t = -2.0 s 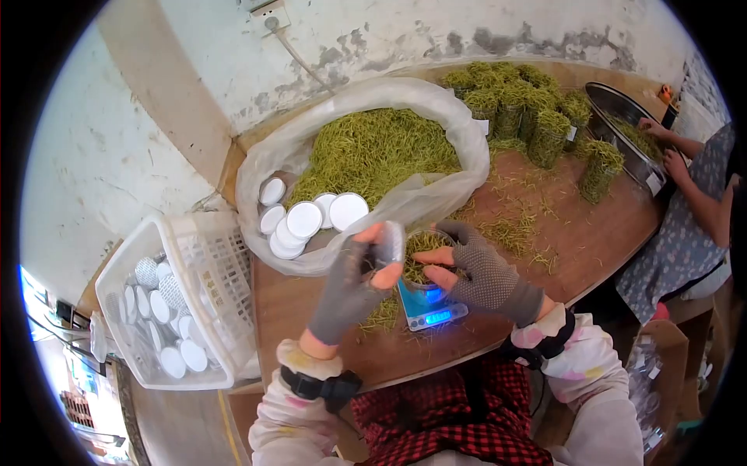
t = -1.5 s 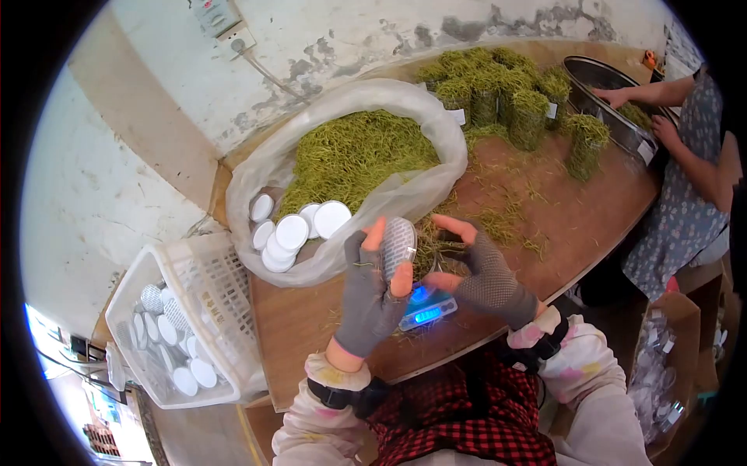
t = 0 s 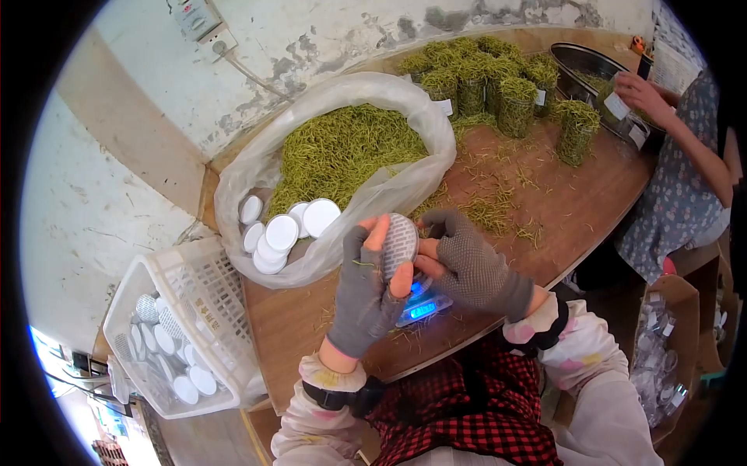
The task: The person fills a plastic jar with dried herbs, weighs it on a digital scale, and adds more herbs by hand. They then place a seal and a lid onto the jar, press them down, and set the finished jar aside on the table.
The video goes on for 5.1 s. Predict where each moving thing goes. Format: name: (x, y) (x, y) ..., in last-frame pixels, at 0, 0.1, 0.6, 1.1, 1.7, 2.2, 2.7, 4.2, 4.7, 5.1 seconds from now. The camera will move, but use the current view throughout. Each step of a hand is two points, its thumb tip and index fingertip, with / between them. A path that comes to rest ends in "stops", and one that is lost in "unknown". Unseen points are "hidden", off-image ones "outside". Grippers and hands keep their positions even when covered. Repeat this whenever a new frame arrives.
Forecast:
clear plastic jar of herbs: (420, 259) (420, 259) (421, 258) (416, 270) (407, 270) (406, 275) (416, 284) hidden hidden hidden
round lid with patterned seal: (398, 246) (401, 246) (404, 250) (371, 269) (335, 286) (321, 300) (353, 312) hidden hidden hidden
clear plastic jar of herbs: (575, 133) (575, 133) (575, 133) (575, 133) (575, 133) (575, 133) (575, 133) (575, 133) (574, 125) (503, 148)
left hand: (409, 265)/(385, 215) (412, 266)/(387, 216) (427, 273)/(398, 217) (400, 293)/(354, 229) (290, 249)/(347, 224) (324, 298)/(326, 247) (364, 315)/(325, 256) (269, 434)/(257, 416) (298, 366)/(280, 343) (311, 362)/(280, 330)
right hand: (416, 272)/(408, 238) (415, 263)/(409, 236) (431, 257)/(428, 220) (429, 269)/(429, 235) (392, 303)/(413, 234) (391, 280)/(402, 225) (410, 301)/(398, 260) (543, 153)/(569, 136) (560, 122)/(601, 116) (496, 151)/(531, 114)

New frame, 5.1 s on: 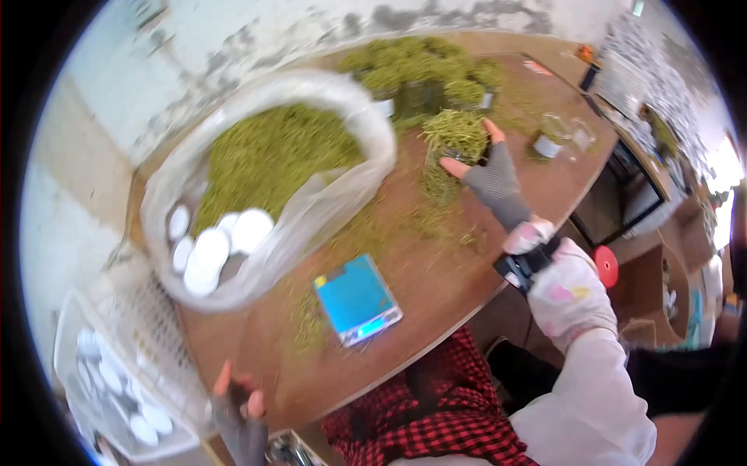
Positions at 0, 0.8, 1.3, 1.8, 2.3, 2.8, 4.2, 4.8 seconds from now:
clear plastic jar of herbs: (451, 154) (338, 273) stops
left hand: (265, 396)/(225, 363) (286, 396)/(258, 362) (308, 383)/(281, 347) (306, 380)/(279, 343) (324, 349)/(285, 310) (324, 298)/(307, 270) (327, 277)/(306, 271) (326, 278)/(305, 272)
right hand: (443, 157)/(481, 119) (370, 313)/(378, 224) (385, 343)/(361, 335) (442, 285)/(430, 259) (385, 274)/(366, 235) (346, 280)/(340, 260) (405, 345)/(387, 336) (384, 289)/(377, 225)

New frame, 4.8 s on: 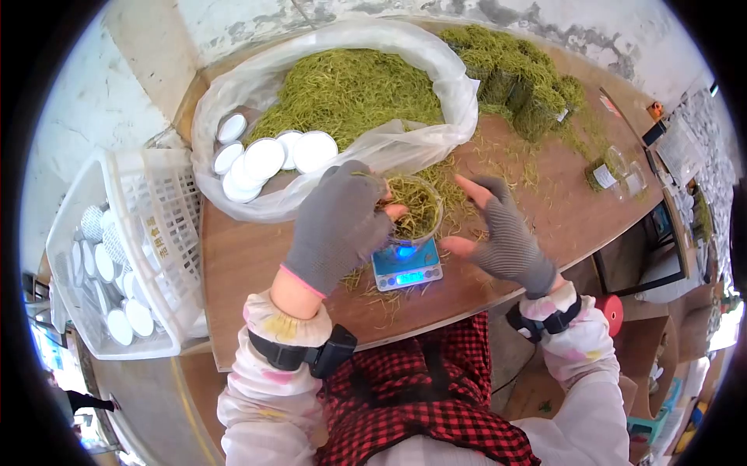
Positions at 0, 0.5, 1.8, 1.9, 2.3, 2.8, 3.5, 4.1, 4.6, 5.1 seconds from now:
clear plastic jar of herbs: (410, 214) (410, 214) (410, 214) (410, 214) (410, 214) (410, 214) (410, 214) (421, 225) (408, 224) (412, 238)
round lid with patterned seal: (264, 158) (264, 158) (264, 158) (267, 160) (290, 149) (350, 209) (424, 199) (429, 209) (391, 204) (376, 224)
left hand: (395, 210)/(374, 197) (389, 214)/(377, 195) (317, 155)/(303, 129) (315, 152)/(304, 131) (284, 137)/(273, 140) (357, 201)/(335, 213) (445, 213)/(418, 168) (454, 237)/(429, 167) (421, 234)/(398, 157) (413, 254)/(382, 164)
right hand: (446, 240)/(460, 176) (401, 217)/(402, 190) (440, 297)/(424, 278) (429, 300)/(413, 281) (468, 276)/(468, 246) (422, 255)/(448, 181) (427, 244)/(435, 195) (444, 210)/(446, 198) (470, 211)/(469, 196) (442, 230)/(454, 200)

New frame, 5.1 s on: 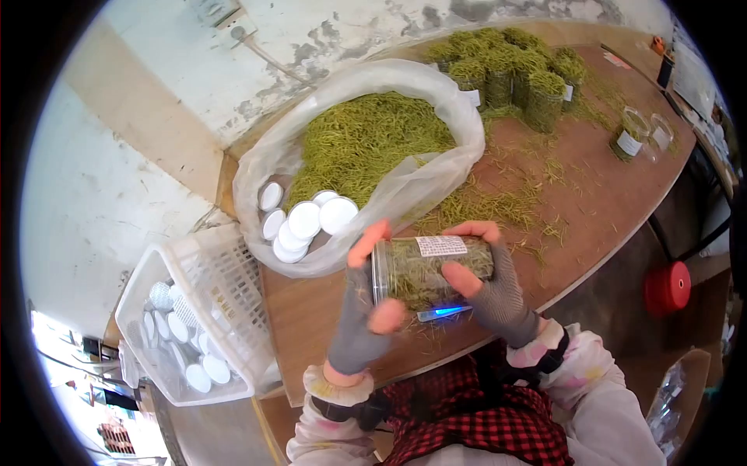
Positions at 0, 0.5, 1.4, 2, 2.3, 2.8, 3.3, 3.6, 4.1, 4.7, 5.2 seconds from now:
clear plastic jar of herbs: (434, 270) (437, 284) (439, 267) (445, 278) (386, 316) (298, 444) hidden hidden hidden hidden hidden
round lid with patterned seal: (381, 274) (358, 300) (352, 296) (368, 310) (326, 339) (265, 454) hidden hidden hidden hidden hidden
clear plastic jar of herbs: (543, 101) (543, 101) (543, 101) (543, 101) (543, 101) (543, 101) (543, 101) (543, 99) (533, 118) (420, 254) (443, 234)
left hand: (404, 297)/(380, 220) (347, 294)/(363, 244) (320, 276)/(354, 231) (356, 306)/(362, 258) (314, 338)/(303, 285) (266, 446)/(252, 423) (281, 396)/(275, 380) (340, 361)/(320, 346) stops
right hand: (444, 264)/(457, 231) (429, 312)/(453, 248) (412, 314)/(431, 217) (435, 266)/(431, 234) (466, 241)/(457, 247) (424, 239)/(419, 233) (531, 135)/(541, 111) (534, 99)/(573, 69) (525, 113)/(542, 75) (426, 290)/(401, 204) (444, 261)/(441, 169)

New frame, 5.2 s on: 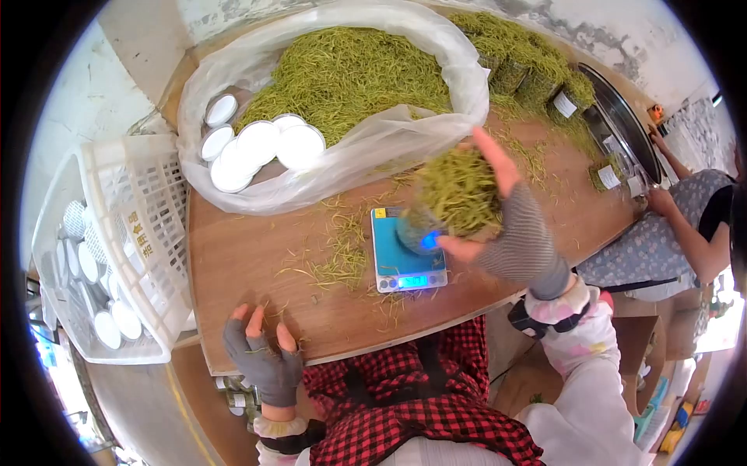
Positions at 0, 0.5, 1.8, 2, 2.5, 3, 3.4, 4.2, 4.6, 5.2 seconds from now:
clear plastic jar of herbs: (449, 200) (420, 209) stops
left hand: (278, 325)/(258, 306) (278, 325)/(258, 308) (323, 310)/(286, 273) (359, 300)/(327, 259) (350, 300)/(325, 261) (404, 280)/(373, 223) (444, 236)/(383, 157) (415, 238)/(420, 196) (414, 204)/(395, 160) (413, 198)/(418, 168)
right hand: (446, 232)/(479, 129) (457, 250)/(493, 155) (446, 309)/(441, 286) (403, 333)/(400, 320) (504, 194)/(520, 172) (477, 185)/(480, 171) (442, 185)/(437, 154) (412, 236)/(435, 211) (467, 215)/(466, 183) (440, 212)/(428, 180)

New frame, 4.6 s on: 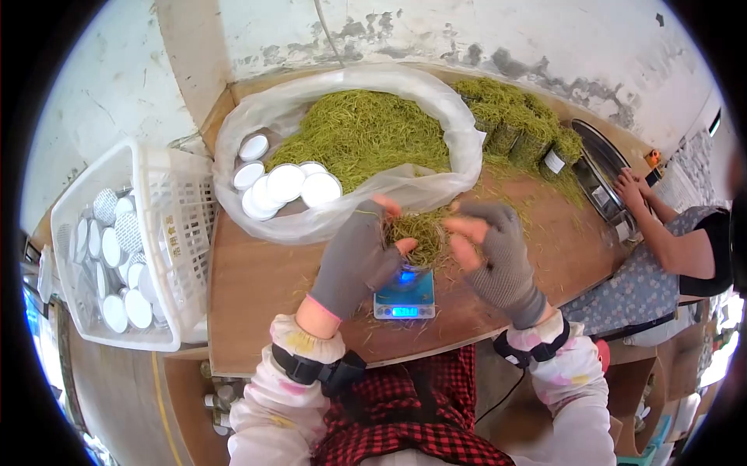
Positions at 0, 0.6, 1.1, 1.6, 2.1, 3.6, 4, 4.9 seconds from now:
round lid with patterned seal: (321, 191) (321, 191) (321, 191) (321, 191) (321, 191) (321, 191) (321, 191) (413, 220)
left hand: (409, 240)/(397, 207) (408, 236)/(414, 214) (367, 216)/(358, 190) (298, 260)/(296, 243) (329, 274)/(320, 248) (369, 218)/(353, 195) (312, 191)/(303, 183) (440, 223)/(409, 211)
right hand: (447, 248)/(447, 225) (428, 247)/(421, 224) (468, 283)/(464, 266) (439, 340)/(427, 324) (484, 302)/(485, 281) (412, 250)/(405, 223) (413, 251)/(405, 224) (418, 250)/(414, 224)

